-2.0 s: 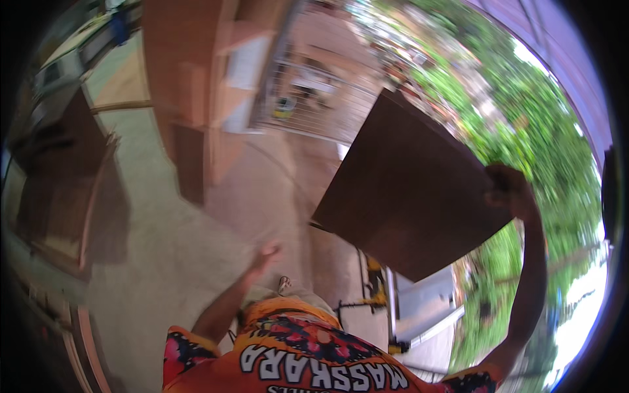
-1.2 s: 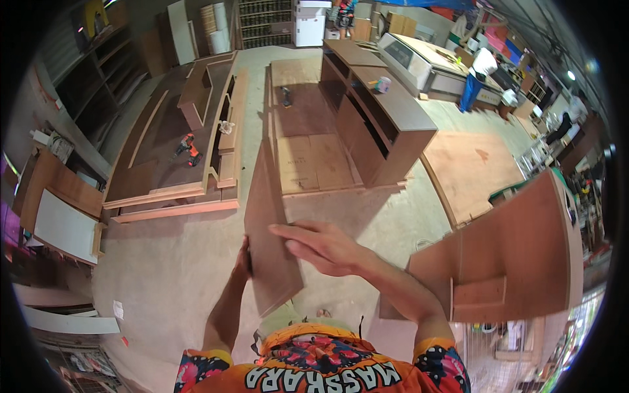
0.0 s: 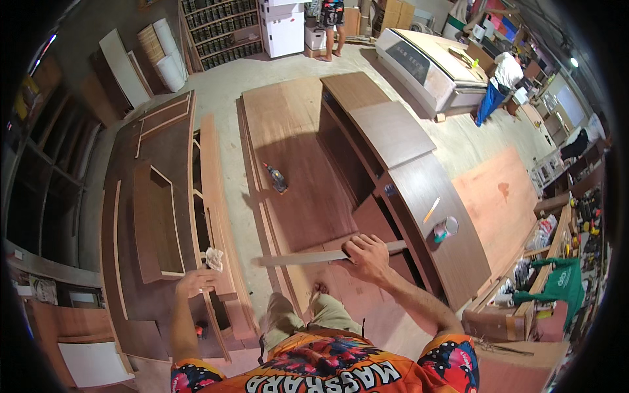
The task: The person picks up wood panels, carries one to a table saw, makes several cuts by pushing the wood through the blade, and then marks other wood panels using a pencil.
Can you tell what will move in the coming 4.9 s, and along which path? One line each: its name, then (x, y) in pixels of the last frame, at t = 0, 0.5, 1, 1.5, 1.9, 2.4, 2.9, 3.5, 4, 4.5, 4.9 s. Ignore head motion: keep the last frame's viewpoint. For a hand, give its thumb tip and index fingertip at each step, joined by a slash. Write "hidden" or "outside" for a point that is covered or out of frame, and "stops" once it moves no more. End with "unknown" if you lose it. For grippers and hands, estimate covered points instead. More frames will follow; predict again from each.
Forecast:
dark brown wood panel: (329, 258) (334, 178) (330, 155) (330, 145) (332, 144) (332, 142) (337, 142) hidden hidden hidden hidden
left hand: (208, 270)/(217, 276) (230, 242)/(230, 245) (240, 185)/(236, 192) (266, 200)/(257, 198) (268, 198)/(260, 197) (270, 196)/(262, 195) (270, 193)/(261, 190) (259, 151)/(253, 149) (270, 138)/(265, 139) (276, 134)/(273, 136) (330, 126)/(328, 124)
right hand: (334, 263)/(346, 252) (336, 181)/(347, 180) (338, 161)/(345, 162) (336, 148)/(345, 148) (339, 144)/(349, 146) (340, 143)/(351, 143) (328, 174)/(335, 169) (366, 154)/(365, 160) (383, 150)/(373, 165) (382, 143)/(375, 153) (402, 168)/(413, 179)

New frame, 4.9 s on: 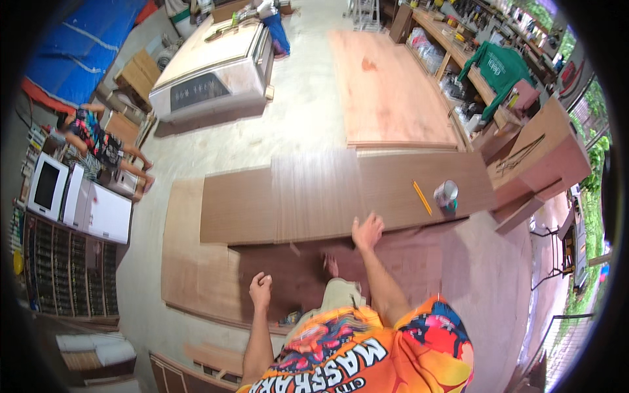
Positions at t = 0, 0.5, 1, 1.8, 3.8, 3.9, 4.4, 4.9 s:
brown wood panel with handwritten marks: (317, 195) (317, 197) (319, 194) (407, 232) (538, 281) (541, 281) (556, 277) (560, 275)
left hand: (269, 276)/(262, 272) (287, 211)/(269, 211) (296, 205)/(276, 206) (341, 222)/(344, 215) (513, 217)/(510, 224) (516, 217)/(513, 225) (537, 234)/(536, 235) (544, 236)/(543, 236)
right hand: (357, 220)/(373, 213) (347, 208)/(366, 203) (357, 199)/(376, 197) (453, 277)/(452, 269) (549, 318)/(539, 321) (552, 315)/(542, 318) (547, 323)/(544, 318) (544, 325)/(544, 321)

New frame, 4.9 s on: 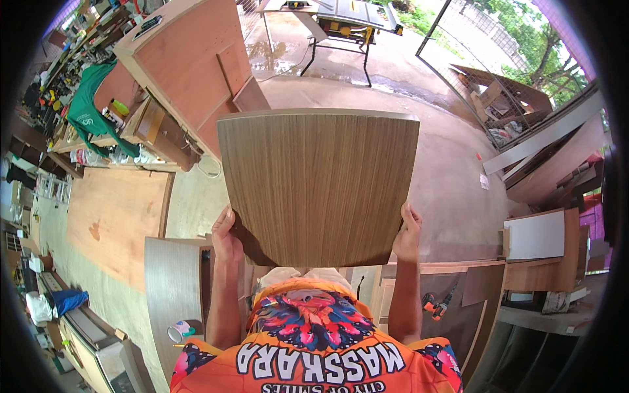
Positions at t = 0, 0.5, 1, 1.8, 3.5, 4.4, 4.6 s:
brown wood panel with handwritten marks: (316, 187) (323, 181) (326, 183) (337, 183) (349, 86) (364, 34) (364, 29)
left hand: (231, 211)/(237, 199) (237, 203)/(241, 194) (258, 173)/(265, 165) (275, 146)/(280, 141) (265, 63)/(274, 72) (315, 21)/(321, 21) (318, 16)/(323, 16)
right hand: (405, 205)/(397, 204) (409, 216)/(399, 207) (404, 204)/(393, 201) (418, 201)/(406, 203) (413, 82)/(406, 70) (404, 40)/(402, 33) (403, 36)/(403, 32)

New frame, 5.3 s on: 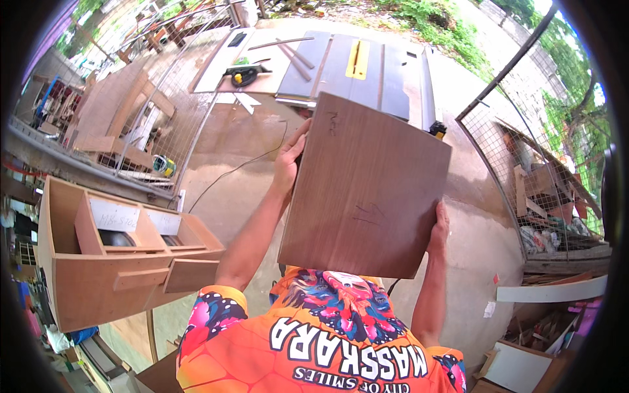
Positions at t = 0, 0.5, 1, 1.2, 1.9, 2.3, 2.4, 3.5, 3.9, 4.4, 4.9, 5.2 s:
brown wood panel with handwritten marks: (366, 189) (381, 180) (373, 136) (378, 133) (385, 125) (386, 122) (385, 122) (387, 113) stops
left hand: (302, 138)/(311, 122) (321, 168)/(322, 159) (327, 130)/(323, 122) (334, 127)/(331, 118) (348, 124)/(342, 114) (351, 125)/(344, 113) (352, 125)/(345, 113) (352, 112)/(345, 103) (352, 110)/(344, 101) stops
right hand: (440, 204)/(428, 196) (435, 176)/(429, 171) (422, 149)/(422, 157) (425, 147)/(424, 155) (419, 150)/(431, 148) (390, 172)/(382, 141) (394, 170)/(384, 139) (398, 156)/(384, 127) unknown

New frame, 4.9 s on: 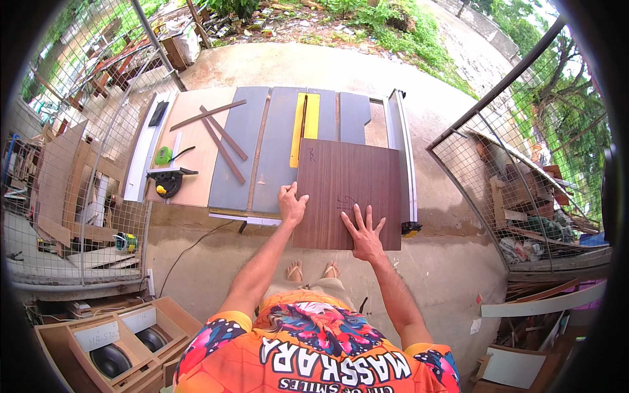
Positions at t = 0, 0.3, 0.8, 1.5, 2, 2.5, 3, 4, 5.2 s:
brown wood panel with handwritten marks: (349, 195) (349, 192) (349, 190) (349, 188) (350, 186) (350, 185) (350, 186) (350, 180) (350, 173)
left hand: (306, 198)/(294, 182) (307, 196)/(294, 181) (307, 193)/(294, 179) (307, 191)/(294, 176) (309, 216)/(297, 182) (299, 240)/(302, 204) (298, 238)/(306, 204) (302, 233)/(308, 198) (301, 226)/(300, 187)

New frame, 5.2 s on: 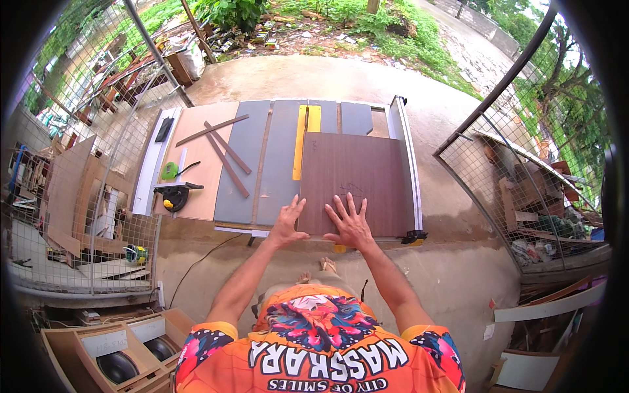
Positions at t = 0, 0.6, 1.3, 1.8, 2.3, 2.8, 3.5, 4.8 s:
brown wood panel with handwritten marks: (354, 184) (352, 180) (352, 176) (352, 172) (352, 170) (352, 168) stops
left hand: (307, 238)/(304, 200) (306, 234)/(299, 195) (307, 230)/(300, 190) (307, 227)/(300, 187) (308, 224)/(301, 184) (308, 222)/(301, 183) (309, 219)/(302, 180) (310, 217)/(302, 178)

